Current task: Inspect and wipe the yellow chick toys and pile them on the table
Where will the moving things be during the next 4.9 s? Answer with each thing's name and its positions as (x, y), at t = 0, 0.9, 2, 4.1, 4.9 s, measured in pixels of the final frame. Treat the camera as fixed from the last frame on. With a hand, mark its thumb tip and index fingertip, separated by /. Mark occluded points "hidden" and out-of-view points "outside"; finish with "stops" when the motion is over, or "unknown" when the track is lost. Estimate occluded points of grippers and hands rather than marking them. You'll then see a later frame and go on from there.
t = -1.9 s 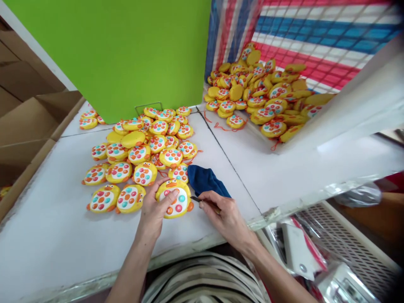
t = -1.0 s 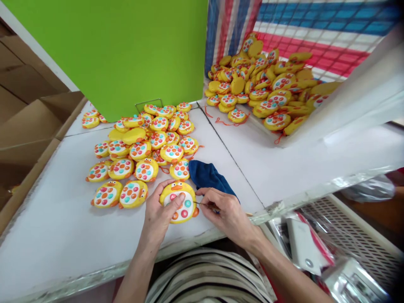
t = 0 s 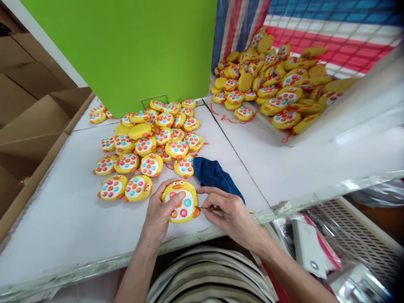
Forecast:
yellow chick toy: (180, 201) (185, 202) (178, 200) (125, 169) (125, 169)
wooden-handled craft knife: (211, 210) (284, 178) stops
yellow chick toy: (244, 114) (244, 114) (244, 114) (231, 122) (226, 183)
left hand: (185, 192)/(177, 182) (186, 195)/(179, 182) (163, 194)/(158, 186) unknown
right hand: (205, 208)/(208, 215) (205, 196)/(199, 190) (195, 197)/(192, 194) (225, 127)/(229, 115) (228, 177)/(225, 167)

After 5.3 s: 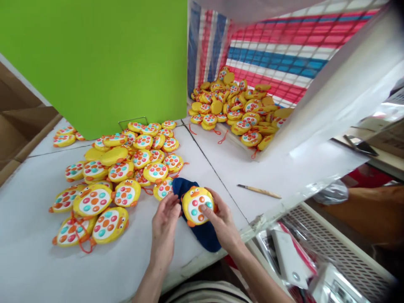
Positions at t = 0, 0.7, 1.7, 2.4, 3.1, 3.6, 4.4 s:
yellow chick toy: (198, 205) (183, 217) (180, 220) (180, 229) (172, 227) (155, 225) (165, 227)
left hand: (179, 204)/(175, 196) (184, 214)/(179, 207) (179, 217)/(173, 204) (185, 229)/(174, 209) (172, 224)/(169, 208) (161, 227)/(174, 223) (164, 226)/(172, 230)
right hand: (200, 205)/(202, 190) (208, 213)/(202, 204) (235, 199)/(232, 190) (193, 215)/(185, 208) (186, 218)/(183, 210) (187, 216)/(182, 213) (186, 219)/(183, 211)

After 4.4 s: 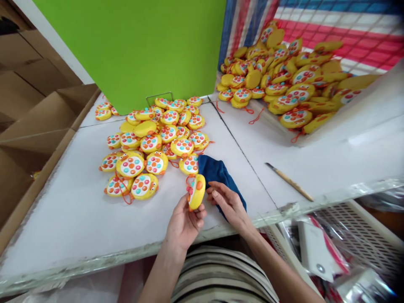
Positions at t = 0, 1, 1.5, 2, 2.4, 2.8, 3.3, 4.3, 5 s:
yellow chick toy: (196, 192) (211, 203) (209, 199) (198, 202) (197, 217) (201, 208) (198, 208) (194, 209) hidden
dark blue cloth: (220, 178) (220, 178) (220, 178) (225, 182) (201, 204) (210, 191) (201, 209) (232, 176) (201, 206)
left hand: (190, 194)/(198, 198) (209, 208)/(208, 195) (210, 203)/(207, 193) (200, 205)/(197, 193) (203, 212)/(206, 208) (204, 211)/(200, 198) (205, 215)/(201, 202) (197, 212)/(190, 197) unknown
right hand: (212, 191)/(208, 184) (212, 207)/(210, 197) (214, 198)/(211, 192) (224, 178)/(223, 171) (198, 199)/(202, 195) (207, 181)/(206, 172) (191, 189)/(190, 184) (232, 180)/(230, 178) (187, 185)/(189, 186)

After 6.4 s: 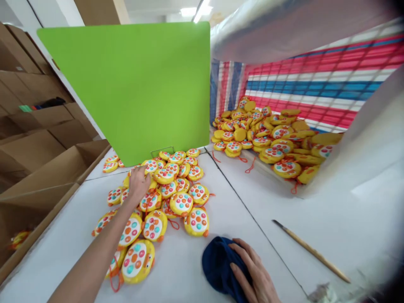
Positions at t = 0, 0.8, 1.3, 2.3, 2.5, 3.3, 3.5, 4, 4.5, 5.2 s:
dark blue cloth: (225, 268) (235, 272) stops
yellow chick toy: (287, 169) (289, 166) (264, 169) (222, 218) (221, 218) (220, 219) (217, 218) (226, 198) (217, 210) (217, 214)
right hand: (237, 268)/(232, 246) (287, 181)/(278, 171) (266, 173)/(261, 163) (226, 224)/(220, 207) (224, 228)/(219, 210) (219, 224)/(219, 216) (220, 218)/(217, 210) (233, 206)/(230, 188) (226, 210)/(219, 196) (224, 210)/(218, 207)

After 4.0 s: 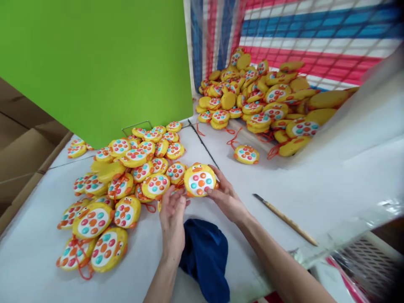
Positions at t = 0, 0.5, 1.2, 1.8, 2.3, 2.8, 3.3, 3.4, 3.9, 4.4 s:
yellow chick toy: (200, 180) (188, 193) (186, 196) (186, 203) (189, 197) (190, 199) (191, 193) (193, 191) (198, 178) (192, 185)
right hand: (205, 189)/(207, 168) (198, 194)/(193, 178) (197, 193)/(193, 189) (199, 192)/(190, 191) (201, 188)/(194, 188) (203, 185)/(195, 185) (201, 197)/(199, 186) (203, 192)/(200, 184) (209, 184)/(209, 175) (228, 167)/(225, 159)

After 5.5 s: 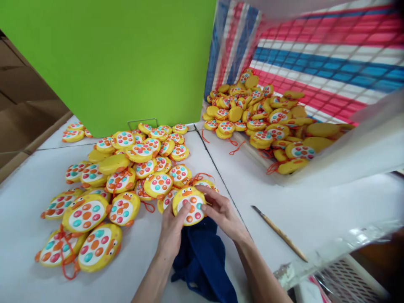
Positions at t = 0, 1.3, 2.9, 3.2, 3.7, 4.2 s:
yellow chick toy: (189, 205) (190, 205) (193, 203) (194, 203) (190, 210) (209, 172)
left hand: (189, 201)/(183, 192) (177, 198)/(178, 189) unknown
right hand: (203, 205)/(197, 188) (199, 206)/(195, 190) (201, 201)/(198, 187) (205, 199)/(200, 187) (202, 209)/(197, 189) (212, 169)/(214, 163)

